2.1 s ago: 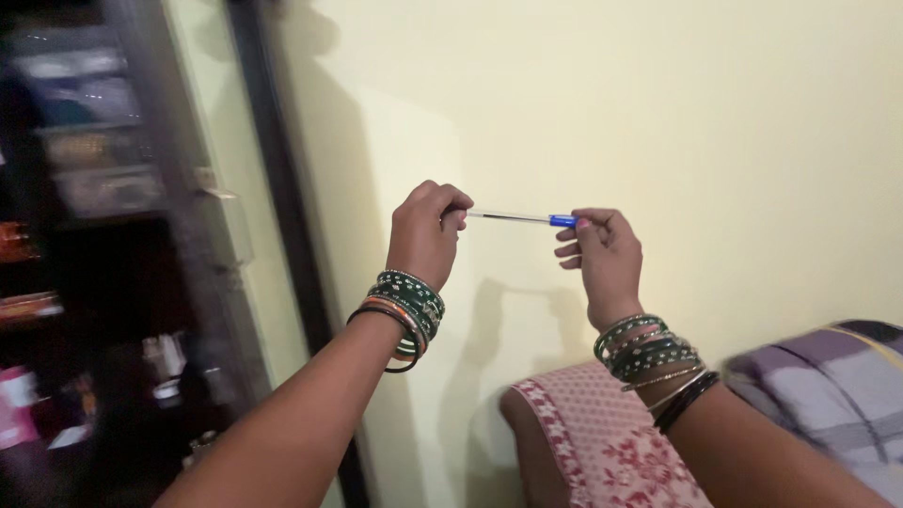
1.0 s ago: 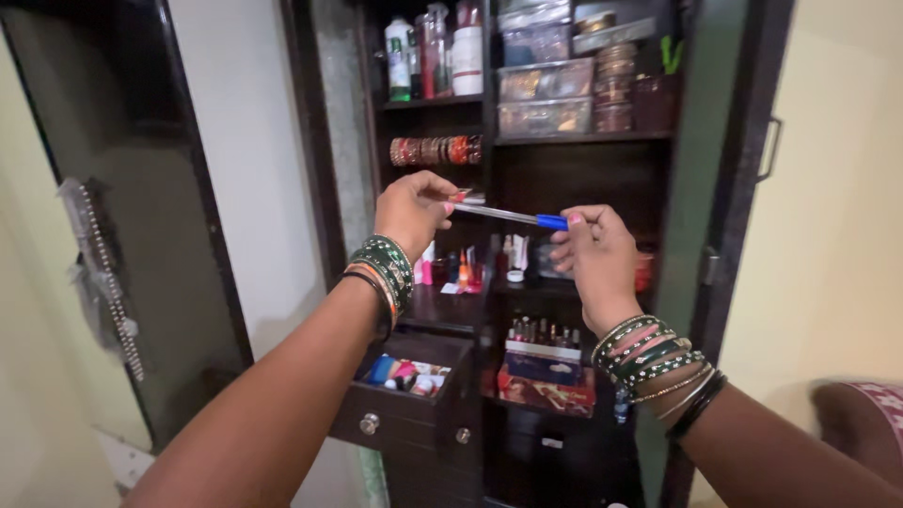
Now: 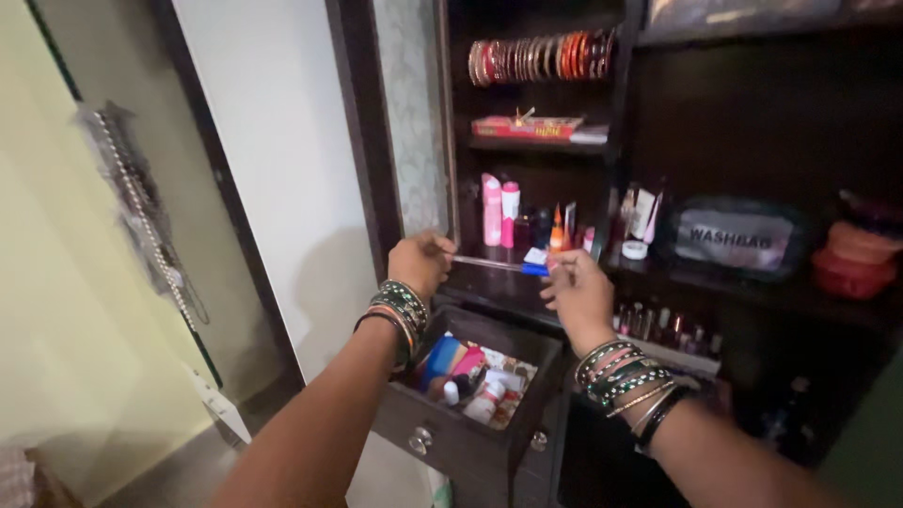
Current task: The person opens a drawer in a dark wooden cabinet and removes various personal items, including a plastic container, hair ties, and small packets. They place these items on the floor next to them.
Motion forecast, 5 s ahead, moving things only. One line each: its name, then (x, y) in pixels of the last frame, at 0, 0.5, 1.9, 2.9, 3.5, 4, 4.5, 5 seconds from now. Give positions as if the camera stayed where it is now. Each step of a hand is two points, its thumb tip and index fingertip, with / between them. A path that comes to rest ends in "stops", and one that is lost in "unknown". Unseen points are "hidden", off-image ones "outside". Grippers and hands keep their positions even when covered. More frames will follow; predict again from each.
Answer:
clear pen with blue cap: (499, 264) (485, 312) hidden hidden hidden hidden hidden hidden
small dark wooden drawer with cosmetics: (459, 398) (459, 398) (459, 398) (487, 334) (492, 325) (493, 326) (496, 329) (506, 324)
left hand: (445, 253)/(452, 249) (443, 298)/(452, 296) (458, 332)/(464, 319) (473, 354)/(485, 314) (484, 343)/(496, 304) (483, 336)/(501, 301) (482, 337)/(501, 309) (483, 342)/(496, 311)
right hand: (553, 266)/(550, 262) (529, 317)/(532, 309) (511, 358)/(522, 351) (510, 345)/(520, 308) (524, 340)/(526, 299) (525, 332)/(531, 293) (533, 331)/(533, 297) (533, 331)/(535, 297)

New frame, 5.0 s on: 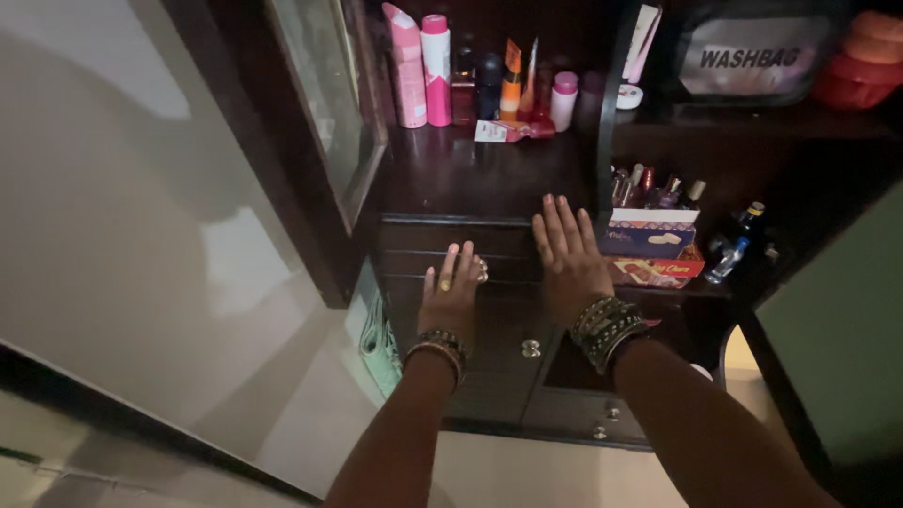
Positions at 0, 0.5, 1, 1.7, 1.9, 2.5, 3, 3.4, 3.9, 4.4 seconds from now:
wide dark wooden drawer with metal knob: (604, 412) (604, 412) (604, 412) (604, 412) (604, 412) (604, 412) (604, 412) (604, 412) (604, 412) (633, 351)
left hand: (468, 290)/(479, 244) (497, 376)/(517, 323) (639, 448)/(661, 401) (656, 440)/(664, 392) (643, 431)/(643, 384) (633, 394)/(636, 351) (646, 366)/(634, 334) (639, 359)/(632, 335) (628, 358)/(633, 329) (653, 381)/(650, 362)
right hand: (547, 265)/(540, 211) (587, 384)/(594, 324) (719, 474)/(740, 409) (730, 446)/(744, 398) (706, 440)/(725, 396) (671, 400)/(674, 355) (651, 372)/(671, 343) (646, 376)/(665, 344) (660, 380)/(666, 342) (653, 378)/(666, 343)

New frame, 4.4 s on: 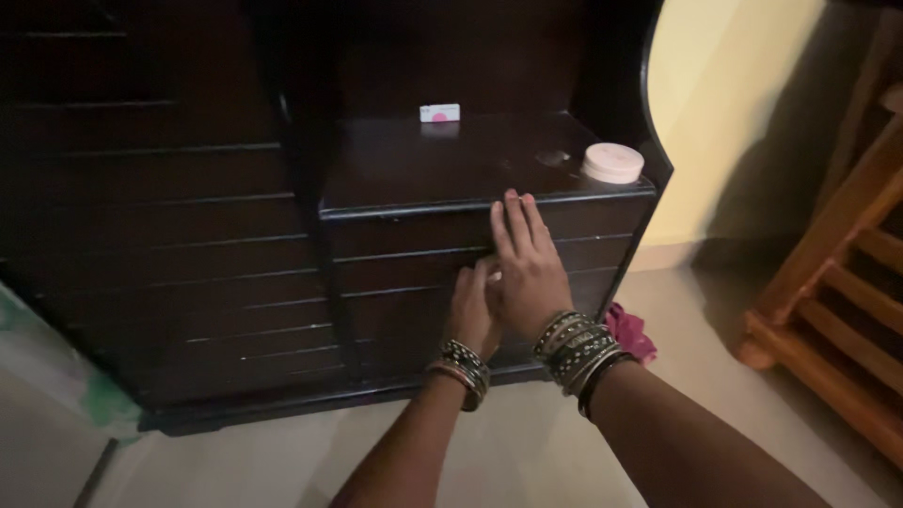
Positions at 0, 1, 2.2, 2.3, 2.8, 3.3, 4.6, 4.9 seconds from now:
wide dark wooden drawer with metal knob: (487, 268) (492, 271) (492, 263) (491, 266) (495, 292) (502, 303) (490, 286) (490, 286)
clear plastic box: hidden (537, 240) (537, 240) (537, 240) (537, 240) (537, 240) (542, 218) (520, 214)
left hand: (504, 286)/(498, 260) (507, 325)/(509, 285) (477, 234)/(448, 249) (475, 232)/(447, 256) (468, 242)/(451, 243) (454, 238)/(437, 239) (517, 197)/(502, 200) (515, 191)/(485, 181)
right hand: (500, 274)/(503, 203) (501, 292)/(509, 220) (507, 318)/(525, 247) (509, 313)/(525, 250) (548, 282)/(559, 275) (565, 266)/(581, 291) (583, 257)/(572, 241) (568, 242)/(589, 211)

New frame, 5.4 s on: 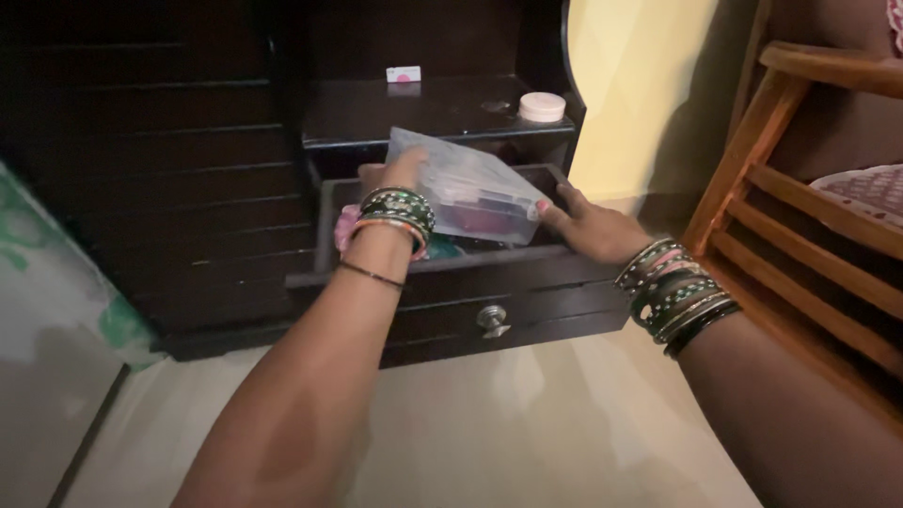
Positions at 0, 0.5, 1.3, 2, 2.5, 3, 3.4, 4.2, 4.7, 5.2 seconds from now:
clear plastic box: (463, 190) (464, 175) (570, 163) (828, 150) (853, 261) (777, 359) (735, 407) (723, 423) (770, 411) (770, 411)
left hand: (425, 154)/(386, 173) (401, 147)/(410, 154) (501, 156)/(492, 151) (704, 202)/(676, 150) (783, 306)/(745, 232) (720, 378)/(696, 331) (683, 418)/(668, 380) (689, 429)/(672, 389) (710, 310)/(713, 273) (449, 220)/(439, 191)
right hand: (540, 205)/(566, 184) (577, 191)/(565, 201) (657, 172)/(648, 156) (864, 219)/(812, 192) (890, 328)/(860, 310) (816, 409)/(801, 405) (760, 438)/(769, 446) (727, 461)/(727, 464) (719, 290)/(737, 263) (544, 230)/(546, 201)

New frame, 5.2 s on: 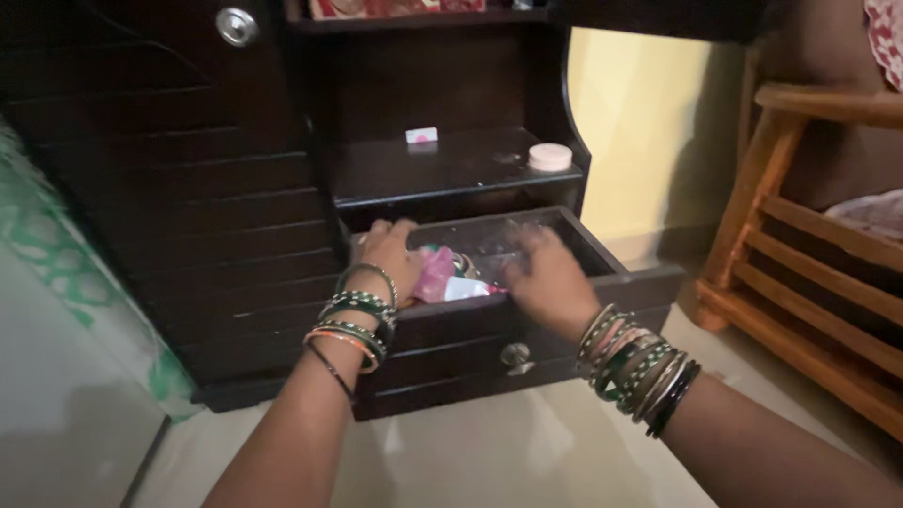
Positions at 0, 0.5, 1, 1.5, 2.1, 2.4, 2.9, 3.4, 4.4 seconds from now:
pink plastic bag of small items: (430, 272) (421, 271) (419, 276) (425, 285) (449, 222) (505, 198) (683, 213) (748, 337) (731, 461)
left hand: (420, 253)/(411, 226) (413, 302)/(409, 276) (418, 299)/(410, 289) (413, 295)/(408, 284) (428, 254)/(385, 201) (485, 232)/(454, 195) (652, 308)/(625, 248) (684, 411)/(685, 370) (686, 490)/(684, 450)
right hand: (509, 259)/(511, 231) (466, 281)/(469, 273) (419, 284)/(414, 245) (438, 299)/(445, 295) (476, 220)/(481, 208) (542, 197)/(545, 185) (724, 218)/(736, 207) (779, 344)/(793, 341) (756, 455)/(767, 453)

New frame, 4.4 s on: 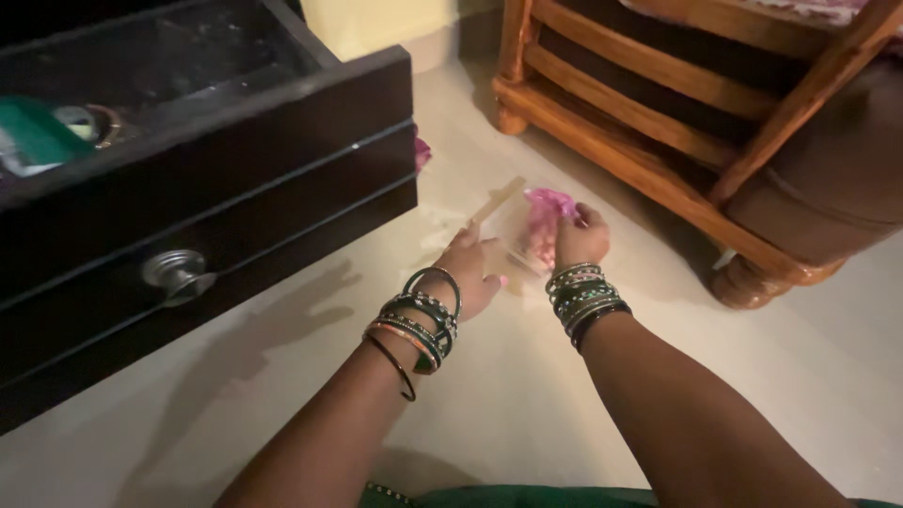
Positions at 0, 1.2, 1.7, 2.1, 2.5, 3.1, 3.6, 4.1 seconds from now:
pink plastic bag of small items: (547, 226) (545, 208) hidden hidden hidden hidden hidden hidden
left hand: (500, 280)/(496, 237) outside outside outside outside outside outside outside
right hand: (568, 212)/(578, 205) (405, 4)/outside outside outside/(6, 113) outside outside outside outside

